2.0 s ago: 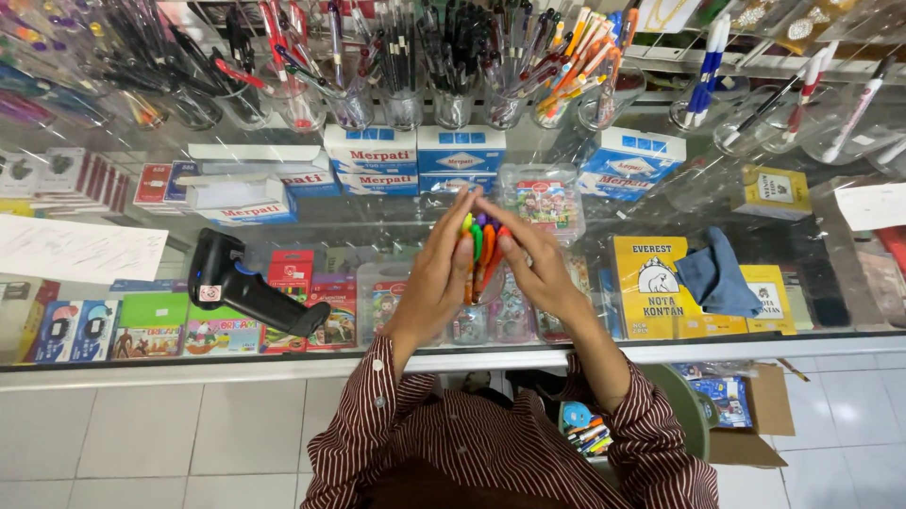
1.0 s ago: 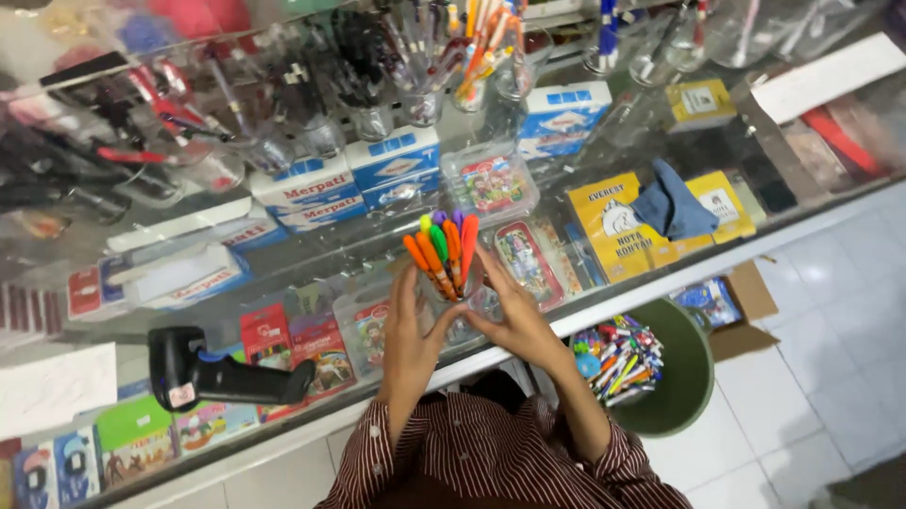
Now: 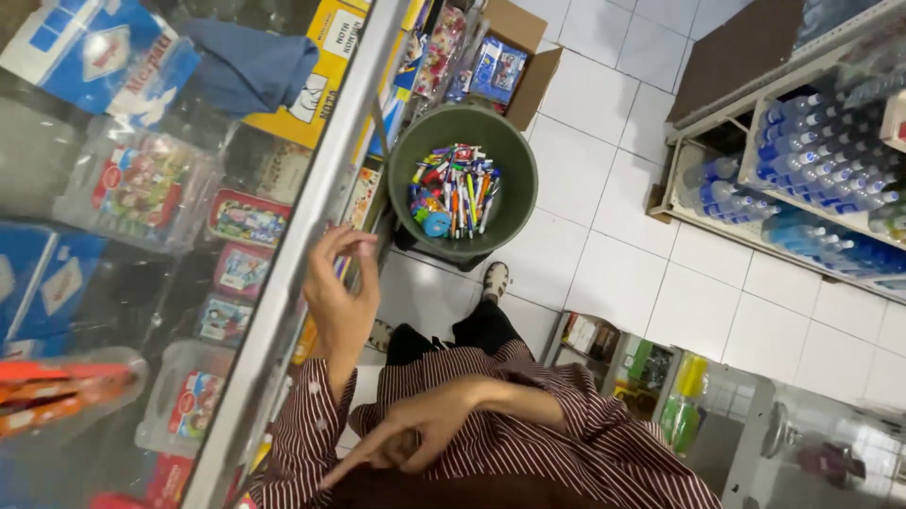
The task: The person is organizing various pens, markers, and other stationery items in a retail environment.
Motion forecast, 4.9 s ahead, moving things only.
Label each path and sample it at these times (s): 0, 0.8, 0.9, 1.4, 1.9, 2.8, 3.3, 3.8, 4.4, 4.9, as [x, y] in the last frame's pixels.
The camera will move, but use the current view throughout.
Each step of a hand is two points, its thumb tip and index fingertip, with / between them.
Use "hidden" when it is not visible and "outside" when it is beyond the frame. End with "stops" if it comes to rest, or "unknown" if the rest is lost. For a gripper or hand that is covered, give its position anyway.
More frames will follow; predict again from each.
left hand: [365, 247]/[343, 233] [458, 222]/[456, 218] [444, 227]/[441, 224] [472, 239]/[468, 232] [473, 242]/[458, 226] [444, 207]/[455, 207] [456, 203]/[447, 202] [447, 195]/[450, 196] [446, 191]/[450, 190] [460, 184]/[461, 186]
right hand: [409, 475]/[345, 467] [530, 324]/[515, 348] [545, 283]/[530, 306] [484, 215]/[479, 206] [462, 219]/[460, 194] [467, 202]/[475, 203] [474, 211]/[467, 209] [467, 181]/[466, 177] [472, 189]/[472, 182] [480, 165]/[478, 162]

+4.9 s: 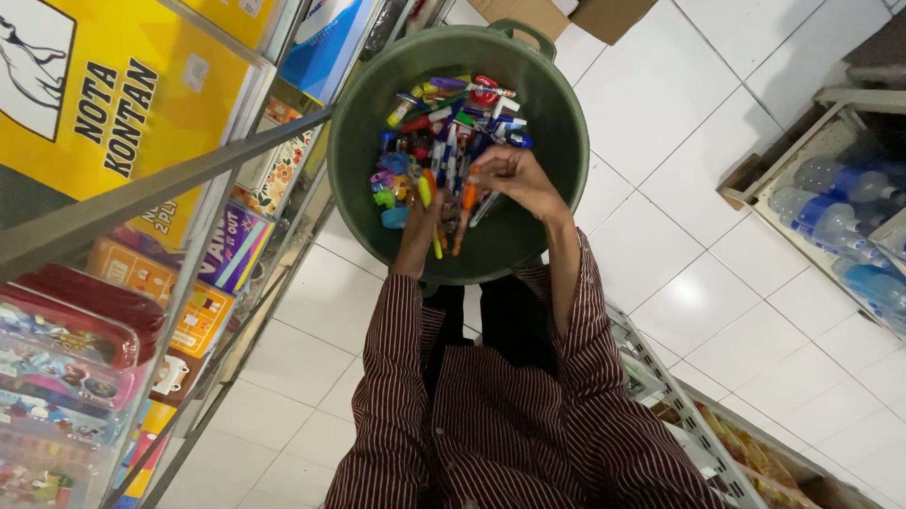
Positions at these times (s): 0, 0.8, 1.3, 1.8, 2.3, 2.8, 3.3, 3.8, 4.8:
bunch of orange, green and yellow pens: [429, 206] [422, 197] [428, 197] [420, 207] [414, 206] [414, 205] [400, 216] stops
left hand: [438, 192]/[443, 186] [441, 192]/[442, 196] [433, 185]/[442, 192] [437, 194]/[437, 202] [428, 192]/[431, 204] [435, 197]/[437, 201] [414, 195]/[415, 211] stops
right hand: [474, 181]/[474, 173] [509, 155]/[521, 147] [487, 169]/[480, 154] [471, 150]/[472, 132] [477, 135]/[483, 114] [460, 240]/[459, 232] [462, 224]/[459, 205] [485, 202]/[478, 192] [476, 212]/[470, 205]

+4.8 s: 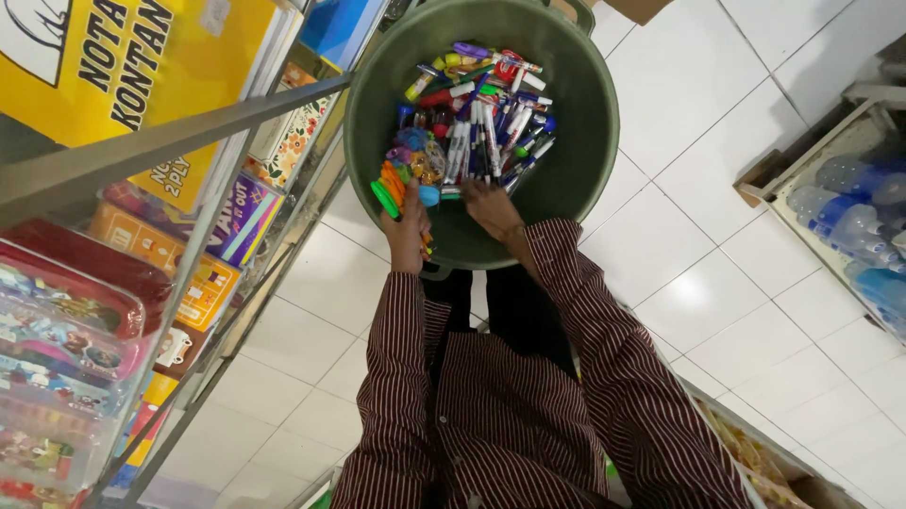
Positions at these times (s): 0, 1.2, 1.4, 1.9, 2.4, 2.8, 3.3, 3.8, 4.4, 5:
bunch of orange, green and yellow pens: [398, 201] [423, 190] [413, 188] [393, 199] [406, 196] [412, 197] [413, 198] [414, 202] [403, 205] [392, 215]
left hand: [414, 183]/[416, 200] [420, 182]/[431, 170] [434, 183]/[431, 176] [408, 178]/[407, 185] [421, 178]/[420, 186] [429, 182]/[428, 191] [430, 183]/[426, 195] [432, 187]/[427, 200] [419, 187]/[417, 199] [401, 198]/[405, 200]
right hand: [478, 203]/[472, 195] [456, 212]/[454, 200] [435, 224]/[440, 207] [524, 114]/[547, 82] [480, 179]/[489, 156] [503, 173]/[507, 164] [497, 173]/[511, 158] [498, 177]/[502, 184] [503, 170]/[525, 163] [436, 160]/[427, 126]

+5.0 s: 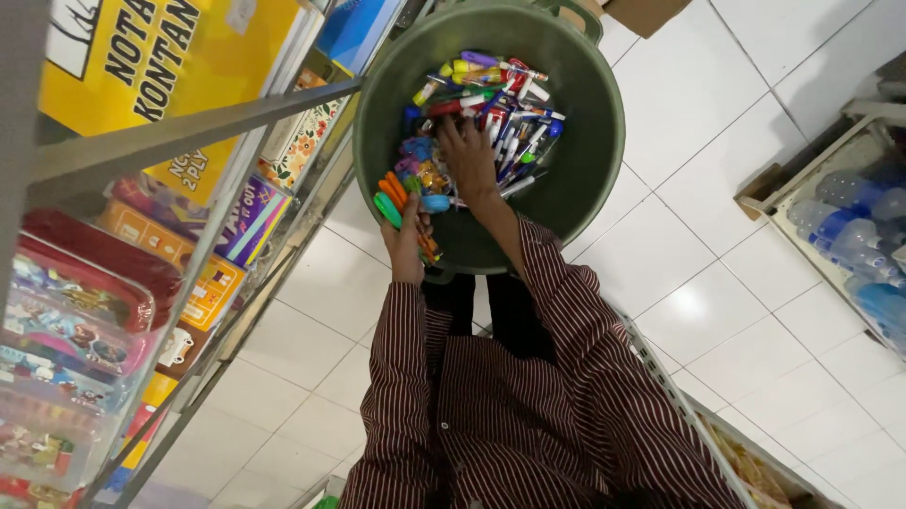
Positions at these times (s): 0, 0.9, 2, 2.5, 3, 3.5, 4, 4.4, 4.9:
bunch of orange, green and yellow pens: [402, 212] [392, 211] outside outside outside outside outside outside outside
left hand: [411, 195]/[415, 198] [401, 193]/[405, 199] outside/[209, 408] outside outside outside outside outside outside
right hand: [448, 158]/[441, 124] [511, 196]/[497, 184] outside outside outside outside outside outside outside

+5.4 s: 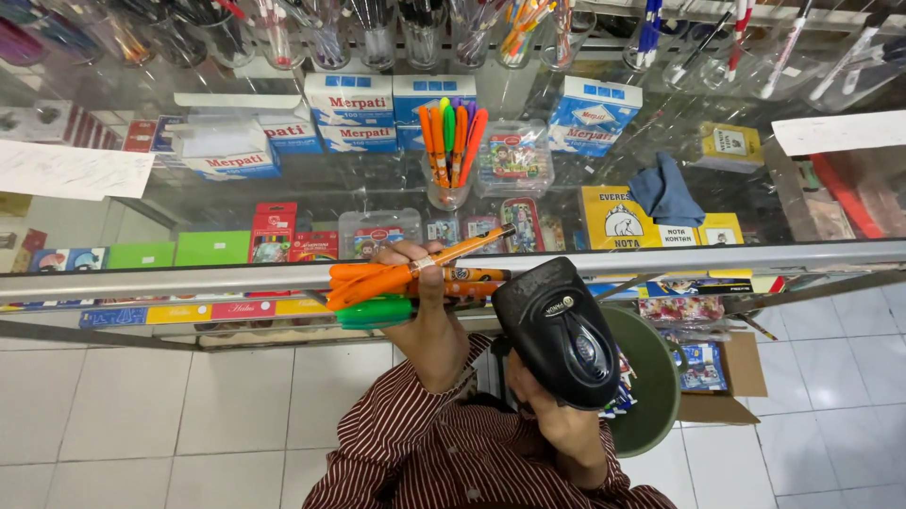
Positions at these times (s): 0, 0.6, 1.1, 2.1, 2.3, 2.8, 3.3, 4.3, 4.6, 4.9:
clear cup of colourful pens: [449, 158] [449, 158] [449, 158] [449, 158] [449, 158] [449, 158] [449, 158] [478, 165] [488, 181] [526, 176]
bunch of orange, green and yellow pens: [411, 286] [169, 388] [138, 371] [493, 93] [490, 107] [483, 109] [480, 98] [478, 119] [495, 152] [540, 160]
black barcode scanner: [556, 339] [321, 217] [278, 193] [294, 171] stops
left hand: [435, 265]/[401, 263] [142, 370]/[158, 351] [117, 356]/[143, 346] [507, 124]/[506, 104] [505, 137]/[497, 111] [514, 145]/[461, 75] [475, 150]/[474, 113] [497, 186]/[431, 117] [496, 195]/[467, 136] [540, 194]/[528, 137]
right hand: [518, 372]/[514, 368] [315, 246]/[325, 197] [274, 219]/[280, 173] [474, 99]/[477, 72] [478, 114]/[475, 96] [493, 115]/[473, 104] [494, 86]/[464, 68] [490, 148]/[502, 64] [492, 201]/[512, 129] [541, 195]/[560, 125]

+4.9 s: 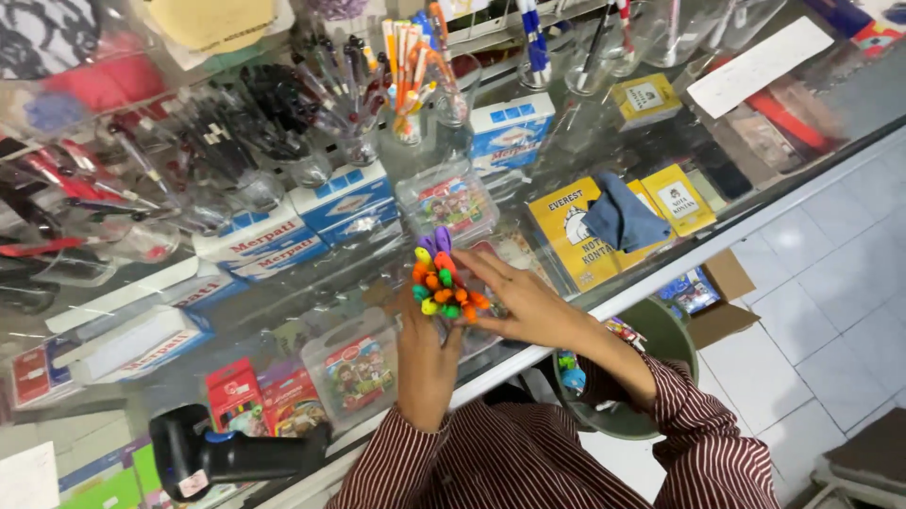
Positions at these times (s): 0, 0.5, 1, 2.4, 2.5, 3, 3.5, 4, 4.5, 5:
clear cup of colourful pens: [443, 287] [499, 196] [493, 89] [492, 63] stops
bunch of orange, green and yellow pens: [449, 298] [507, 202] [497, 91] [489, 67] stops
blue cleaning cloth: [623, 215] [599, 234] [612, 136] [594, 188] [597, 196] [601, 218] [565, 125] [534, 63] [526, 70] [542, 90]
clear cup of blue and white markers: [535, 57] [535, 57] [535, 57] [558, 164] [558, 170] [551, 197] [518, 235] [512, 258] [510, 259] [518, 248]
left hand: [464, 318]/[427, 268] [532, 222]/[491, 179] [529, 115]/[472, 85] [513, 102]/[504, 100] [513, 100]/[503, 98] [532, 126]/[520, 106] [569, 225]/[543, 164] [548, 243]/[527, 200] [526, 228]/[525, 205] [554, 227]/[539, 186]
right hand: [465, 327]/[454, 247] [587, 266]/[597, 196] [606, 125]/[621, 95] [600, 170]/[601, 147] [602, 180]/[602, 155] [604, 202]/[597, 175] [591, 107]/[588, 72] [537, 77]/[541, 32] [541, 92]/[524, 55] [560, 116]/[535, 75]

